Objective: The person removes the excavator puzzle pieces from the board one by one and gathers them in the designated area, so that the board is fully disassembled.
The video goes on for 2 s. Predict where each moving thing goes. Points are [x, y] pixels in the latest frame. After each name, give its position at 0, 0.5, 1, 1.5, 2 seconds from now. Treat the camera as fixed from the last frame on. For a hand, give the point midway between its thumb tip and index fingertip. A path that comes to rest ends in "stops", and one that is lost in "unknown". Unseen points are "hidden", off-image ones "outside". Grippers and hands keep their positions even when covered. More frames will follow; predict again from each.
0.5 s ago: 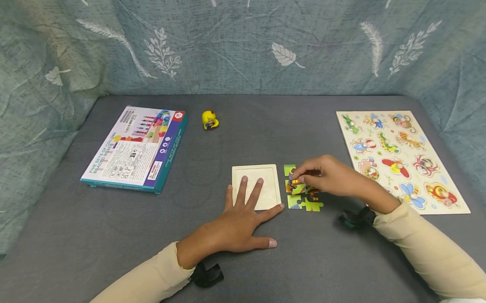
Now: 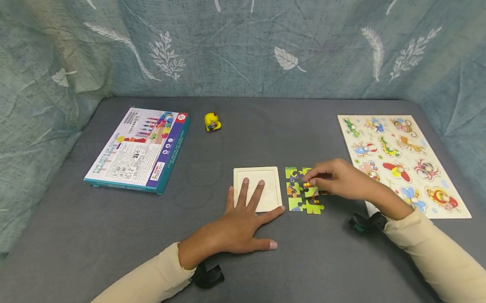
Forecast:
colorful jigsaw puzzle piece: [309, 184] [320, 190] [327, 200] [334, 205] [331, 205]
right hand: [296, 181] [305, 184] [312, 192] [318, 196] [315, 196]

